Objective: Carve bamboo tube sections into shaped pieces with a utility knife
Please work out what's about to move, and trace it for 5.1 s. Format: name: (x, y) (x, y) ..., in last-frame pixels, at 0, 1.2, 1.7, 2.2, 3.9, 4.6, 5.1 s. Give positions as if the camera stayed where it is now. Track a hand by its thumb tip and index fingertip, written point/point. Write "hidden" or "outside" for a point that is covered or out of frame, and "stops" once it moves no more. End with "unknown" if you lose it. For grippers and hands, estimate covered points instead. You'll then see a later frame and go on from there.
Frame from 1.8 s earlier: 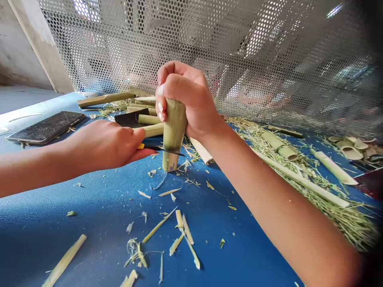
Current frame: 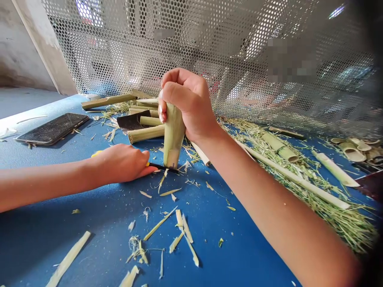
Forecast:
green bamboo tube section: (174, 136) (175, 133) (176, 133) (172, 135) (206, 170) (179, 171) (180, 171)
yellow and black utility knife: (148, 164) (147, 160) (143, 164) (140, 155) (107, 150) (146, 171) (150, 166)
left hand: (153, 169)/(137, 165) (154, 164)/(136, 162) (142, 168)/(142, 163) (138, 157)/(138, 150) (105, 157)/(109, 151) (155, 173)/(144, 171) (160, 167)/(148, 165)
right hand: (157, 89)/(168, 88) (159, 78)/(172, 91) (170, 83)/(177, 88) (170, 84)/(179, 86) (223, 180)/(248, 193) (178, 191)/(196, 182) (181, 191)/(191, 184)

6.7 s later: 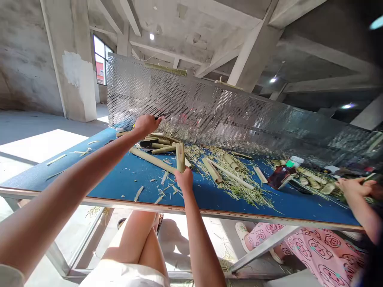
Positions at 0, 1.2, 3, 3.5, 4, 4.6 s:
green bamboo tube section: hidden (186, 161) (170, 154) stops
yellow and black utility knife: (156, 119) hidden (157, 151) (158, 153) (156, 151) (155, 151)

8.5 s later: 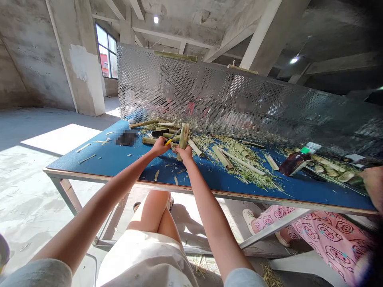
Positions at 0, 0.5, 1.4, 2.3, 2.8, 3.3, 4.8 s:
yellow and black utility knife: (169, 141) (168, 141) (169, 143) (168, 143) (172, 136) (165, 127) (172, 134)
left hand: (170, 146)/(168, 147) (171, 144)/(167, 146) (171, 148)/(171, 146) (172, 145)/(167, 146) (175, 135)/(170, 133) (168, 135)/(166, 130) (178, 135)/(169, 134)

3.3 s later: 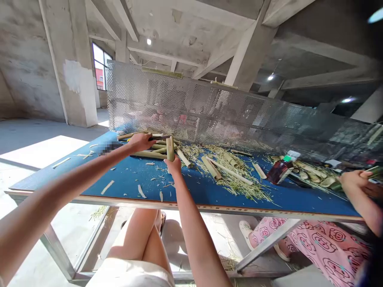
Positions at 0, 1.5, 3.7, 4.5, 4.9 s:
yellow and black utility knife: (152, 139) (160, 146) (149, 131) (163, 140) (163, 139)
left hand: (155, 147)/(153, 143) (166, 147)/(158, 146) (154, 132)/(146, 133) (164, 148)/(160, 142) (162, 142)/(163, 141)

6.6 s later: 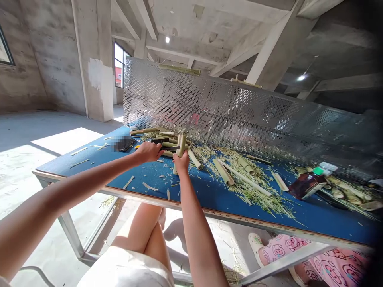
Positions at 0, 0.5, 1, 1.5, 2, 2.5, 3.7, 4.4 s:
yellow and black utility knife: (160, 148) (156, 139) (158, 143) (160, 147) (150, 115) (163, 150) (163, 149) (163, 155)
left hand: (164, 151)/(157, 149) (166, 146)/(163, 141) unknown

